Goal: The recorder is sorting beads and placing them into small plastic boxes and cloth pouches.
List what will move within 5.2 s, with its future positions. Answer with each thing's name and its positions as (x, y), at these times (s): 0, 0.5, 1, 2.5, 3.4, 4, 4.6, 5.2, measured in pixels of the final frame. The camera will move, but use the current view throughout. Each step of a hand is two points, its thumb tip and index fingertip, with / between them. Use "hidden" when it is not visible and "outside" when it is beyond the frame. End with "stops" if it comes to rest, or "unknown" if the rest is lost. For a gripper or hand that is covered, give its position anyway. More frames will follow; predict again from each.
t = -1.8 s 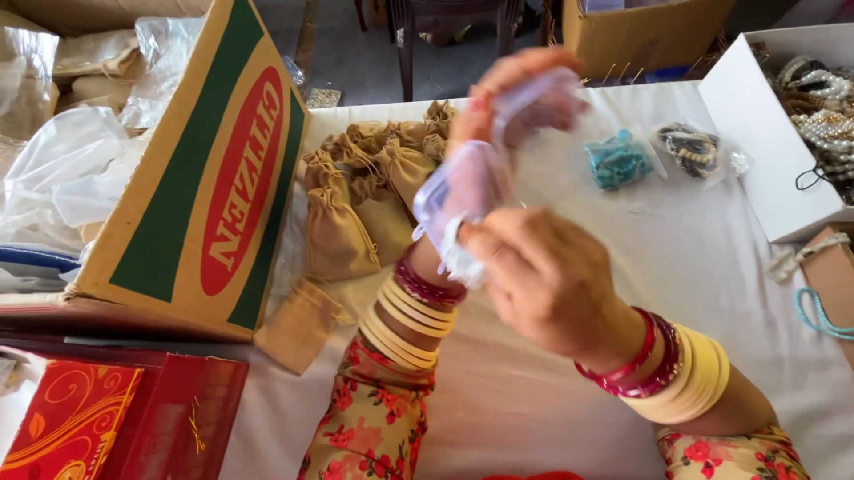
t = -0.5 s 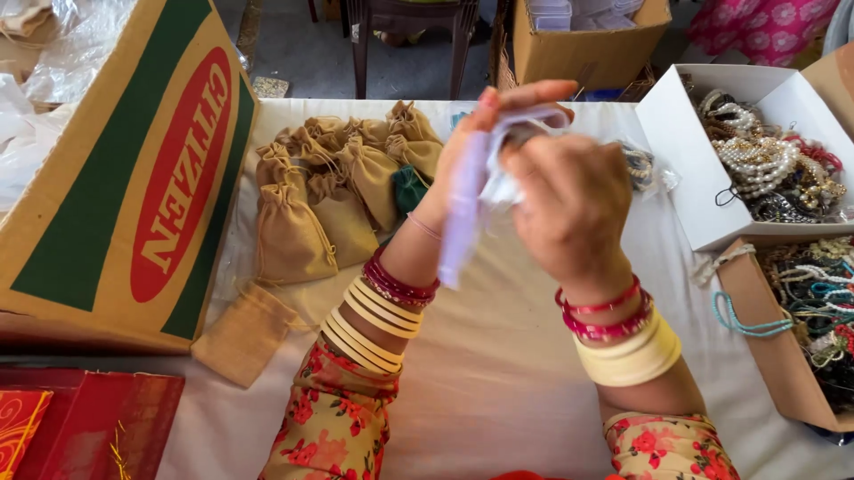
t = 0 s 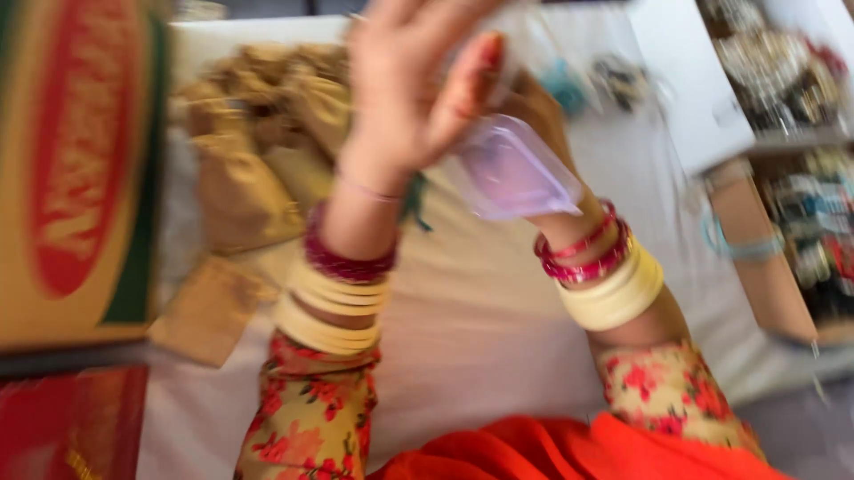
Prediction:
clear hinged plastic box: (510, 140) (524, 114) (505, 187) (518, 191) stops
pale blue wiping cloth: (522, 216) (552, 295) (504, 304) (631, 206) stops
teal drawstring pouch: (414, 195) (414, 195) (414, 195) (495, 170) (528, 243) (526, 232) stops
left hand: (480, 43)/outside (533, 72)/(556, 43) (507, 93)/(532, 146) (499, 176)/(479, 148) (498, 273)/(498, 249) (506, 254)/(495, 228) (513, 237)/(501, 219) (521, 259)/(510, 215)
right hand: (467, 114)/(472, 96) (552, 304)/(546, 304) (517, 316)/(502, 303) (573, 206)/(601, 154) (546, 258)/(529, 246) (534, 246)/(527, 211) (530, 227)/(528, 217) (531, 233)/(529, 205)

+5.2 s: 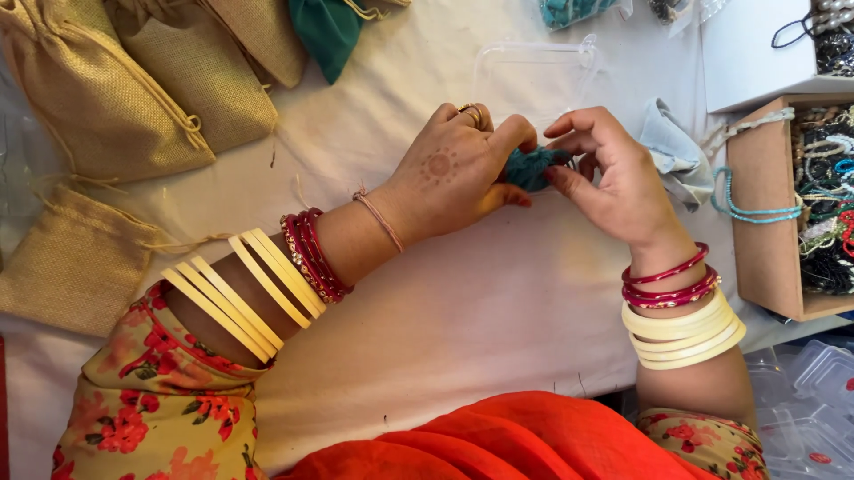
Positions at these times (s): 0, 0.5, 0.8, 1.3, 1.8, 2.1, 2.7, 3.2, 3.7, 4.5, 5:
clear hinged plastic box: (534, 113) (534, 113) (534, 113) (534, 113) (534, 113) (534, 113) (534, 113) (534, 113) (534, 113) (520, 161) (531, 163)
teal drawstring pouch: (531, 168) (522, 168) (532, 166) (536, 164) (539, 161) (536, 160) (526, 150) (524, 148) (529, 156) (511, 161) (518, 164)
left hand: (531, 208)/(528, 149) (515, 171)/(523, 130) (516, 169)/(518, 140) (514, 176)/(507, 156) (528, 202)/(508, 168) (531, 177)/(508, 167) (521, 171)/(513, 108) (505, 161)/(504, 86) (504, 168)/(503, 79) (485, 211)/(476, 158) (482, 197)/(473, 160)
right hand: (547, 173)/(552, 136) (540, 169)/(548, 152) (549, 159)/(557, 141) (559, 176)/(555, 153) (561, 171)/(559, 136) (565, 165)/(573, 132) (548, 160)/(543, 142) (552, 158)/(557, 134) (583, 142)/(579, 133) (539, 218)/(543, 175) (542, 208)/(548, 169)

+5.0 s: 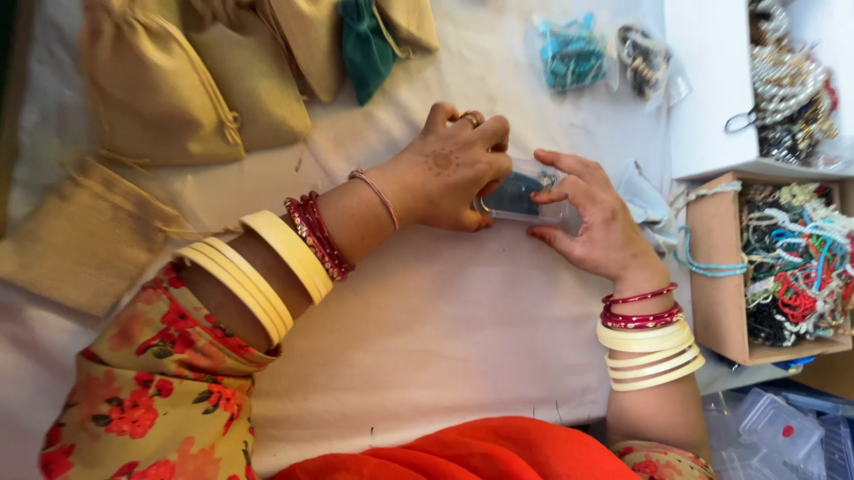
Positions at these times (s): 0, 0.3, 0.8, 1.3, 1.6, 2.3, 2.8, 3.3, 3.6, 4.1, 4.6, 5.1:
clear hinged plastic box: (526, 195) (538, 166) outside outside stops
pale blue wiping cloth: (643, 200) (643, 200) (643, 200) (643, 200) (643, 200) (600, 166) (581, 185) (562, 196) (657, 217) (651, 198) (557, 183) (527, 203)
teal drawstring pouch: (515, 195) (527, 163) outside outside outside stops
left hand: (481, 222)/(476, 188) (507, 93)/(481, 88) (493, 78)/(474, 76) (493, 91)/(477, 88) (490, 89)/(475, 83) outside (556, 158)/(541, 127) (562, 169)/(539, 133) (615, 225)/(635, 184) (603, 190)/(593, 162) (521, 145)/(532, 121) (450, 187)/(465, 197)
right hand: (533, 235)/(540, 200) (541, 200)/(560, 145) outside outside (627, 34)/outside (587, 188)/(590, 164) (581, 192)/(591, 142) (592, 184)/(603, 166) (652, 226)/(670, 201) (700, 197)/(737, 185) (593, 185)/(590, 156) (599, 216)/(566, 214)

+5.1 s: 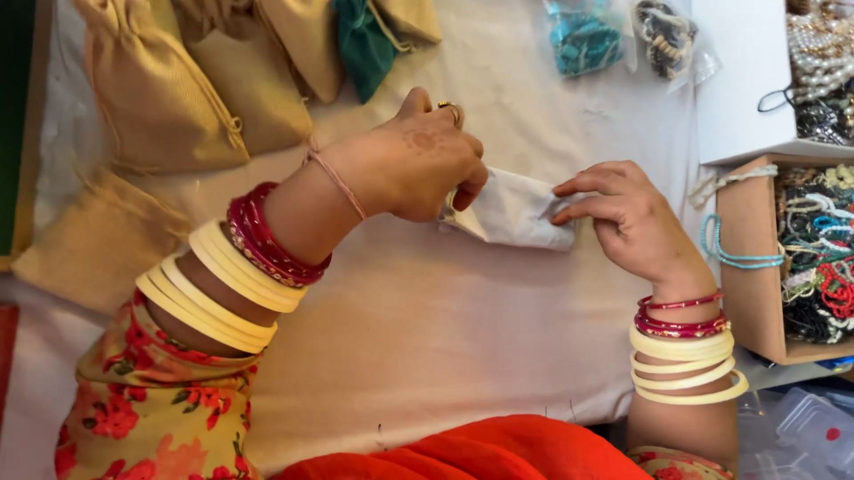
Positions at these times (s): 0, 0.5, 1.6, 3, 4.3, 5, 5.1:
pale blue wiping cloth: (514, 211) (519, 215) (608, 182) outside (850, 402) (712, 191) (838, 176)
clear plastic box with red sticker: hidden hidden hidden (848, 418) (631, 59) (748, 205) (787, 220)
left hand: (437, 196)/(452, 206) (490, 203)/(490, 181) (577, 210)/(569, 150) outside outside (723, 98)/outside (760, 144)/outside
right hand: (592, 220)/(557, 219) (554, 214)/(567, 187) (620, 192)/(630, 147) (837, 418)/outside (707, 341)/(734, 257) (609, 120)/(669, 121) (690, 103)/(797, 109)

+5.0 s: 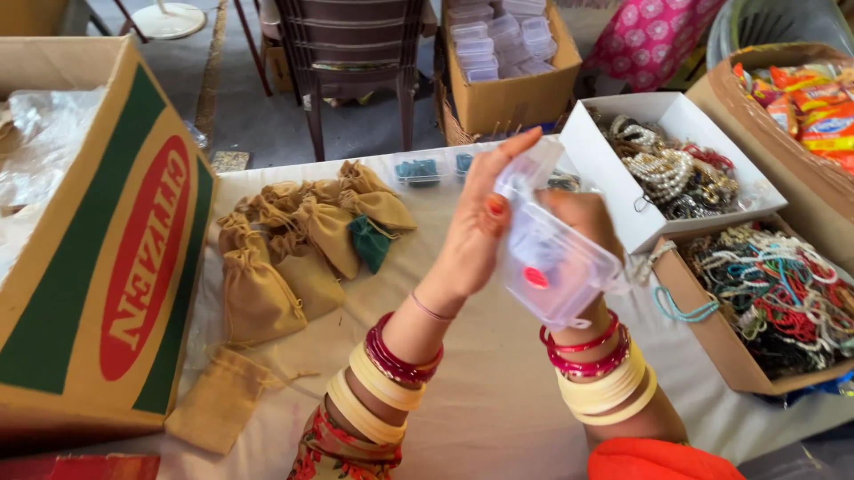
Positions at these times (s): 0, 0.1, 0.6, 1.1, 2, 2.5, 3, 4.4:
pale blue wiping cloth: (544, 240) (570, 218) (525, 259) (551, 202) (479, 237) (513, 206) (462, 255) (558, 267)
clear plastic box with red sticker: (550, 240) (577, 241) (534, 227) (581, 227) (465, 206) (517, 186) (492, 182) (466, 159)
left hand: (495, 206)/(525, 139) (528, 215)/(541, 151) (471, 199)/(511, 119) (534, 200)/(536, 139) (466, 166)/(477, 123) (468, 179)/(509, 130) (426, 159)/(463, 123) (357, 151)/(398, 103)
right hand: (498, 224)/(525, 216) (522, 207)/(566, 196) (494, 249)/(499, 221) (522, 188)/(549, 177) (482, 231)/(482, 202) (495, 205)/(507, 185) (451, 250)/(454, 235) (509, 262)/(509, 231)

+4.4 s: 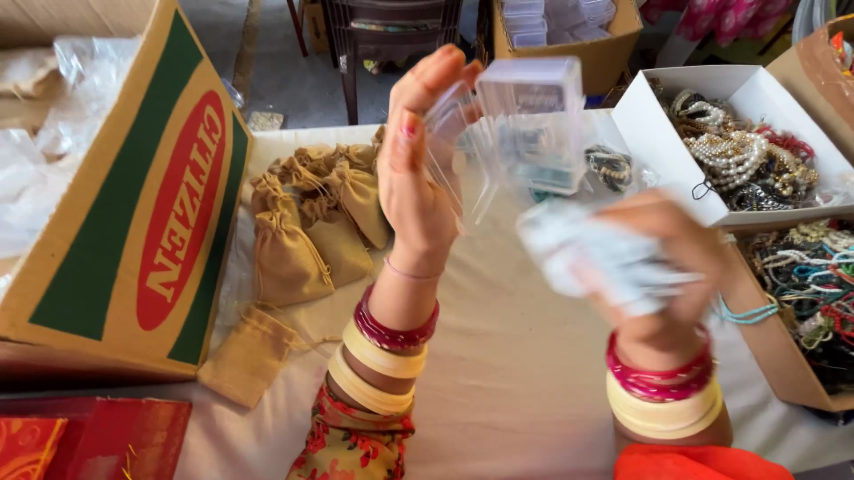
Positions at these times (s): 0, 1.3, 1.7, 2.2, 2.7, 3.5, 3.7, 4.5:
pale blue wiping cloth: (603, 256) (489, 234) (541, 218) (561, 240) (518, 213) (496, 191) (494, 208) (496, 194)
clear plastic box with red sticker: (514, 133) (423, 153) (490, 171) (415, 179) (470, 241) (411, 151) (396, 153) (479, 123)
left hand: (399, 119)/(446, 70) (393, 99)/(417, 76) (472, 144)/(500, 106) (319, 115)/(389, 56) (532, 246)/(541, 132) (390, 131)/(379, 124) (391, 141)/(371, 144) (430, 131)/(453, 59)
right hand: (549, 247)/(552, 214) (470, 225)/(471, 203) (534, 200)/(550, 186) (520, 221)/(538, 209) (522, 205)/(526, 176) (492, 202)/(507, 183) (488, 220)/(504, 198) (481, 196)/(497, 166)

